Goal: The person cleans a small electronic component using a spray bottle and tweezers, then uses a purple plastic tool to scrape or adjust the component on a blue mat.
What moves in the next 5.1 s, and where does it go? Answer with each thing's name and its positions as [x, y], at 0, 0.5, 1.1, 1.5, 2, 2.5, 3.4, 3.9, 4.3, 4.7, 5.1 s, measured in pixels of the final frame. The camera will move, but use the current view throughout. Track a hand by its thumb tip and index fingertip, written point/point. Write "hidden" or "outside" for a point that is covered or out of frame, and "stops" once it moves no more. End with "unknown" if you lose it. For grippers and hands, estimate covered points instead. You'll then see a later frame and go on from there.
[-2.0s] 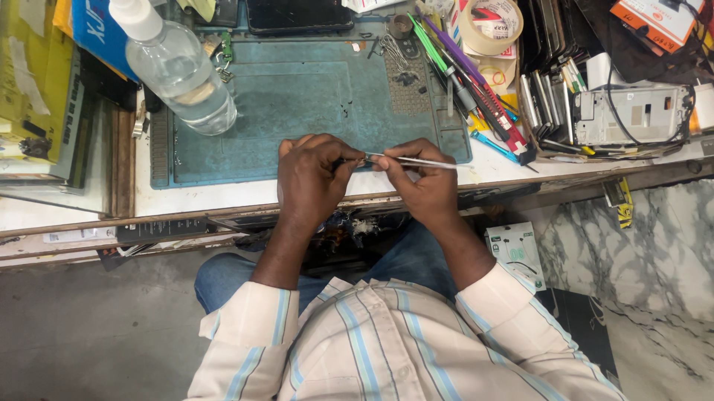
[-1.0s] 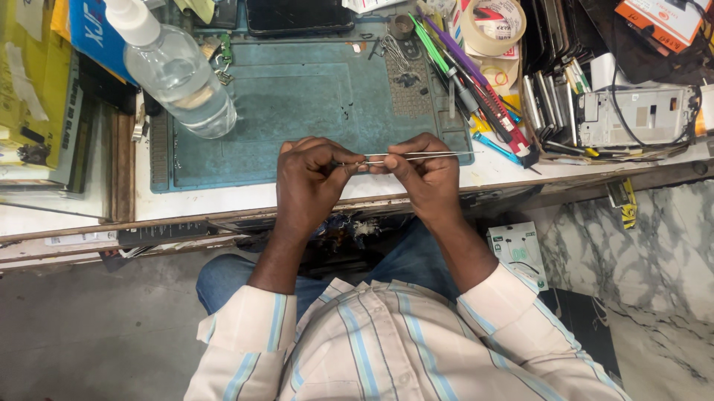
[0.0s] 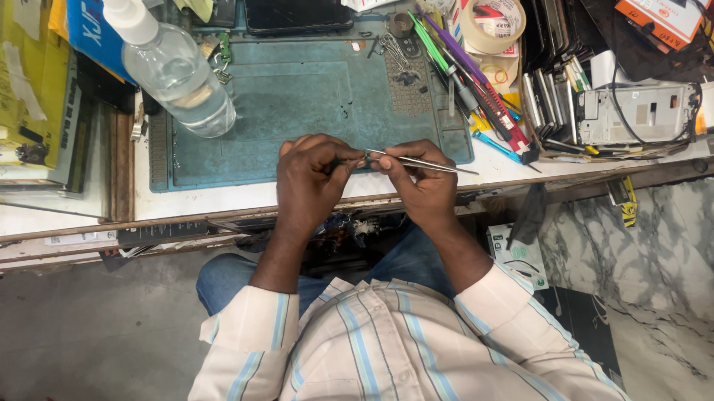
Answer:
metal tweezers: [421, 163] [418, 156] [426, 158] [418, 170] [420, 155] [426, 163] [423, 117] stops
small green circuit board: [355, 159] [353, 162] [356, 164] [359, 161] [354, 163] [361, 157] [358, 149] [355, 149] [340, 159] [339, 152] [331, 151]
purple toothbrush: [457, 52] [457, 52] [457, 52] [457, 52] [457, 52] [457, 52] [455, 43] [464, 77] [390, 170] [383, 169] [385, 153]
left hand: [358, 162]/[357, 160] [358, 164]/[354, 162] [360, 164]/[355, 162] [355, 163]/[354, 163] [357, 165]/[355, 161] [358, 160]/[357, 155] [356, 154]/[356, 147] [352, 156]/[352, 151] [347, 159]/[344, 156] [338, 159]/[336, 150] [335, 156]/[334, 146]
right hand: [384, 162]/[389, 153] [387, 157]/[391, 151] [393, 159]/[395, 152] [379, 166]/[383, 158] [400, 159]/[403, 152] [403, 162]/[399, 162] [457, 59]/[467, 37] [485, 104]/[481, 93] [402, 180]/[406, 170] [396, 173]/[399, 162] [393, 169]/[396, 160]

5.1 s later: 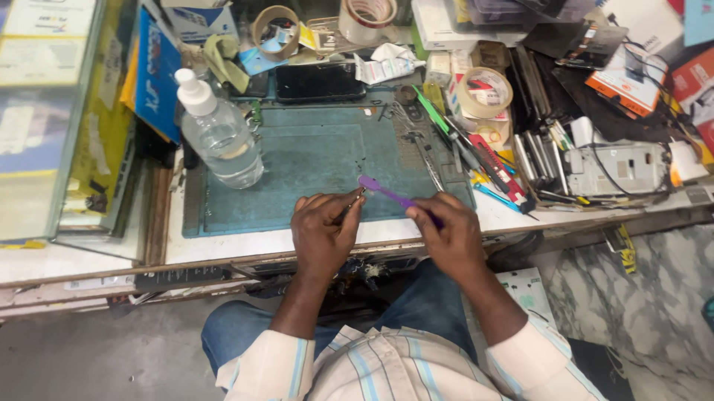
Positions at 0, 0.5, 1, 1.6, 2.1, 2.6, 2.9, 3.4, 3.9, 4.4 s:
purple toothbrush: [402, 200] [398, 206] [394, 213] [396, 204] [394, 202] [397, 202] [411, 197] [410, 217] [405, 219] [399, 219]
right hand: [408, 214]/[410, 206] [402, 215]/[406, 208] [400, 216]/[405, 208] [403, 217]/[407, 211] [401, 218]/[405, 212] [403, 216]/[407, 209] [415, 209]/[415, 206] [419, 226]/[420, 218] [413, 226]/[415, 219] [409, 227]/[409, 220]

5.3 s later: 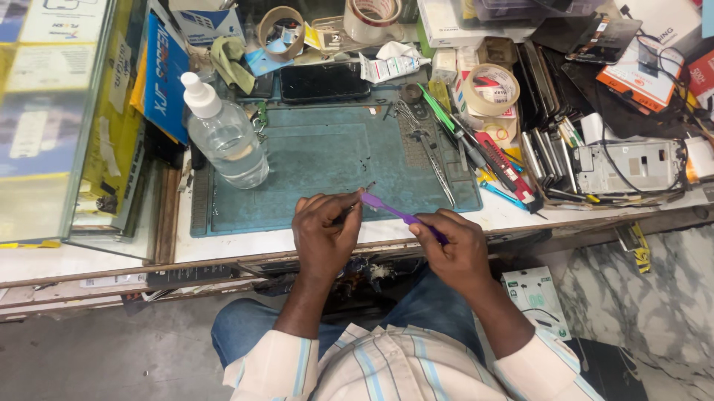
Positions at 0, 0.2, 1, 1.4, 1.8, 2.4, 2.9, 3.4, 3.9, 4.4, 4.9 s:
small green circuit board: [359, 196] [353, 201] [352, 201] [360, 201] [356, 202] [356, 202] [361, 196] [342, 192] [361, 185] stops
purple toothbrush: [405, 217] [404, 208] [400, 208] [404, 213] [399, 202] [398, 211] [407, 200] [408, 207] [392, 209] stops
left hand: [356, 205]/[356, 195] [356, 207]/[357, 195] [356, 207]/[356, 199] [359, 208]/[359, 201] [359, 207]/[359, 199] [358, 206]/[356, 200] [357, 202]/[356, 194] [350, 197]/[343, 186] [353, 199]/[362, 198] stops
right hand: [413, 220]/[416, 214] [413, 219]/[416, 213] [409, 220]/[413, 214] [410, 216]/[415, 209] [406, 213]/[410, 208] [402, 217]/[407, 212] [412, 211]/[414, 207] [417, 216]/[421, 212] [401, 215]/[407, 209] [404, 210]/[409, 204] [405, 208]/[409, 202]

